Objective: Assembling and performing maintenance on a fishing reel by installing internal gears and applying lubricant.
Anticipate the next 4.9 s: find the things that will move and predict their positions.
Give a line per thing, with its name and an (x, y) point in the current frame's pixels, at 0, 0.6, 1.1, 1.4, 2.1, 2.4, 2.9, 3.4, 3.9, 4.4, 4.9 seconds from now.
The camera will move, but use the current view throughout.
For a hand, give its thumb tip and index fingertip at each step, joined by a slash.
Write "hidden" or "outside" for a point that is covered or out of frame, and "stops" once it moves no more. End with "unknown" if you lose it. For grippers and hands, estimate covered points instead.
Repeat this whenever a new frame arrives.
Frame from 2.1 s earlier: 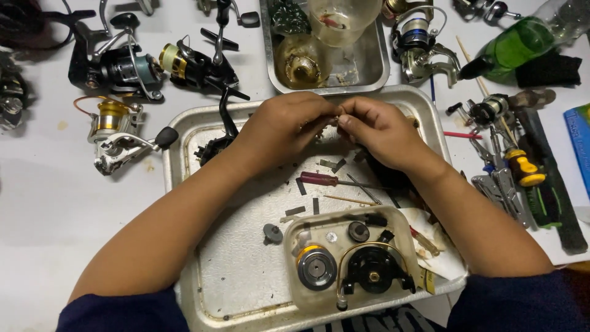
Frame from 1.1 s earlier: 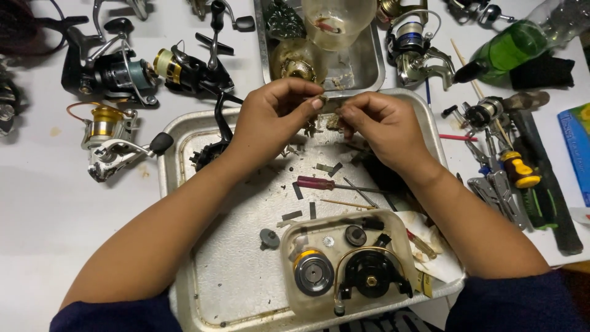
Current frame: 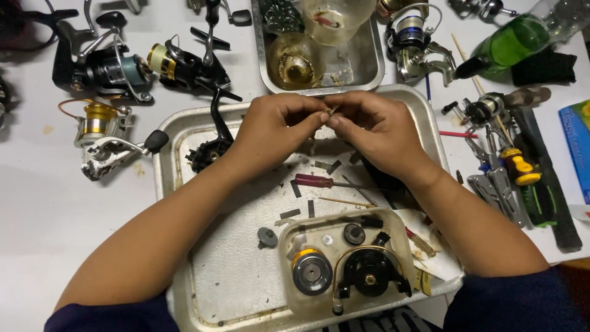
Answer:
black fishing reel body: (208, 152) (208, 152) (208, 152) (208, 152) (208, 152) (208, 152) (208, 152) (208, 152) (208, 152) (215, 168) (216, 160)
left hand: (323, 121)/(330, 113) (334, 128)/(340, 106) (334, 123)/(335, 116) (331, 120)/(332, 115) (331, 116)/(335, 104) (317, 110)/(322, 107) (315, 111)/(320, 111) (320, 112)/(327, 115) (272, 74)/(261, 95) (224, 173)/(218, 128) (222, 190)/(212, 139)
right hand: (330, 119)/(327, 97) (342, 110)/(347, 92) (341, 113)/(353, 95) (363, 95)/(363, 77) (339, 120)/(349, 114) (346, 108)/(345, 96) (342, 105)/(336, 113) (330, 115)/(330, 106) (361, 94)/(369, 124) (329, 119)/(337, 120) (333, 120)/(321, 101)

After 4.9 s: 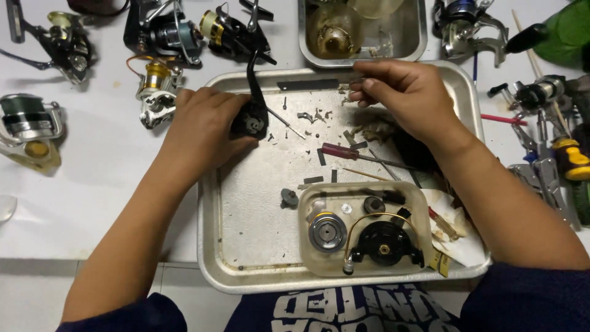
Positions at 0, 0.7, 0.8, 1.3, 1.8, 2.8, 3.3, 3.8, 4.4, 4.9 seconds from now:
black fishing reel body: (251, 118) (346, 56) (345, 70) (338, 91) (340, 89) (340, 91) (338, 90) (339, 89) stops
left hand: (253, 147)/(249, 98) (352, 100)/(337, 38) (348, 111)/(340, 52) (343, 118)/(347, 67) (341, 98)/(347, 69) (338, 89)/(349, 74) stops
right hand: (365, 84)/(356, 65) (409, 47)/(405, 39) (405, 50)/(405, 42) (379, 72)/(382, 53) (373, 83)/(374, 69) (353, 90)/(353, 87) (354, 93)/(353, 90) (354, 91)/(355, 89) (362, 88)/(363, 76) (357, 95)/(363, 68)

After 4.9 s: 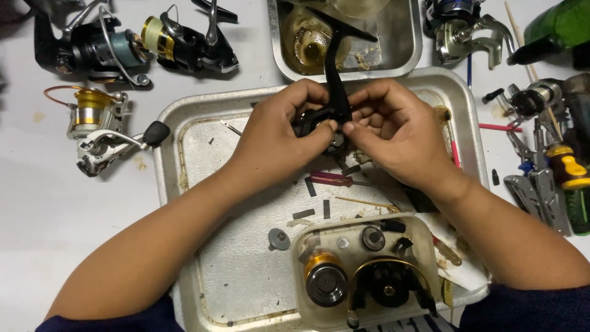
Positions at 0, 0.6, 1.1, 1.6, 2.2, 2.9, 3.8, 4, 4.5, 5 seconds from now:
black fishing reel body: (330, 116) (333, 120) (306, 97) (223, 116) (228, 161) (224, 158) (223, 153) (223, 152) (226, 155) (234, 146)
tiny screw: hidden hidden (308, 159) (308, 159) (308, 159) hidden hidden hidden (318, 153) (330, 139)
left hand: (331, 125)/(337, 103) (336, 129)/(342, 107) (301, 83)/(299, 69) (202, 105)/(190, 109) (222, 154)/(220, 138) (220, 152)/(218, 138) (218, 147)/(218, 132) (219, 146)/(218, 131) (219, 148)/(218, 134) (227, 140)/(222, 121)
right hand: (350, 126)/(355, 94) (348, 132)/(350, 94) (447, 47)/(456, 45) (344, 149)/(325, 139) (309, 162)/(309, 150) (303, 172)/(303, 162) (305, 165)/(306, 154) (308, 161)/(304, 149) (312, 157)/(306, 157) (347, 129)/(360, 129)

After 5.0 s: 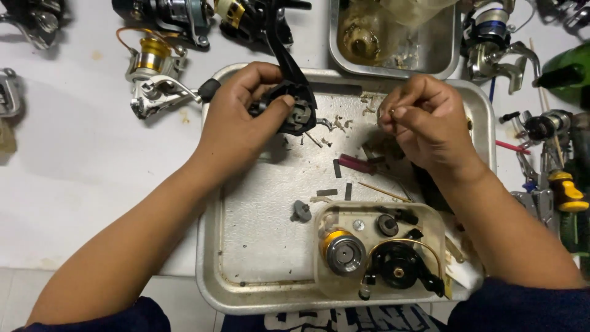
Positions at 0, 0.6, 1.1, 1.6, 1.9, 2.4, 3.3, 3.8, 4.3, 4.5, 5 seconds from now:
black fishing reel body: (293, 106) (339, 114) (339, 116) (338, 114) (338, 114) (339, 113) (343, 113) (339, 118) stops
tiny screw: (363, 126) (383, 110) (378, 115) hidden hidden hidden hidden hidden hidden hidden hidden
left hand: (290, 98)/(287, 82) (333, 111)/(338, 90) (334, 112)/(341, 92) (339, 115)/(344, 95) (340, 117)/(345, 96) (343, 120)/(347, 99) (343, 122)/(351, 100) (347, 121)/(350, 102) (345, 123)/(350, 106) stops
right hand: (392, 110)/(405, 111) (392, 106)/(392, 69) (383, 114)/(380, 104) (355, 121)/(355, 117) (355, 120)/(352, 117) (356, 116)/(354, 117) (360, 117)/(357, 118) (361, 118)/(364, 119) (363, 124)/(367, 125) (358, 123)/(368, 122) (356, 123)/(368, 120)

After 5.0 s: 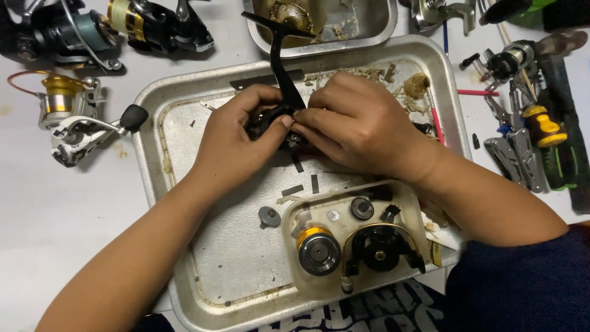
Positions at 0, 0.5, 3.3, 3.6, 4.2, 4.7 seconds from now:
black fishing reel body: (281, 118) (279, 116) (269, 111) stops
screwdriver with clear and red handle: hidden hidden hidden (479, 38) (375, 113) (367, 121)
left hand: (286, 119)/(284, 104) (277, 110)/(273, 93) (269, 105)/(263, 80) (269, 104)/(266, 77) (269, 103)/(268, 77) (268, 103)/(270, 80)
right hand: (290, 121)/(302, 114) (418, 91)/(413, 66) unknown

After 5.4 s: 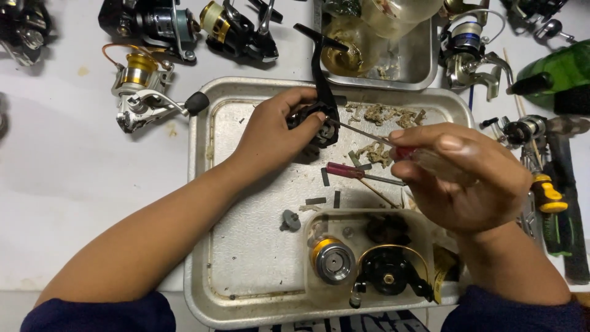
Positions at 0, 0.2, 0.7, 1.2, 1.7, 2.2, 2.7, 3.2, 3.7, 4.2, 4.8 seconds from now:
black fishing reel body: (319, 123) (318, 121) (320, 124) (316, 124) (315, 124) (317, 127) (316, 126) (315, 123) (315, 125) (308, 107) (303, 99)
screwdriver with clear and red handle: (404, 150) (406, 145) (406, 144) (398, 156) (396, 156) (403, 155) (404, 146) (401, 150) (406, 143) (395, 141) (389, 149)
left hand: (322, 115)/(322, 96) (322, 116)/(322, 98) (320, 118)/(321, 95) (316, 119)/(319, 97) (316, 121)/(322, 100) (317, 123)/(323, 101) (315, 122)/(319, 98) (314, 120)/(318, 97) (314, 122)/(318, 99) (308, 107)/(308, 93) (305, 107)/(318, 82)
right hand: (399, 172)/(447, 149) (412, 167)/(449, 147) (419, 159)/(453, 148) (418, 173)/(437, 173) (408, 177)/(447, 174) (413, 175)/(456, 170) (439, 147)/(462, 152) (404, 165)/(431, 160) (401, 151)/(443, 143) (398, 154)/(429, 153) (428, 164)/(392, 147)

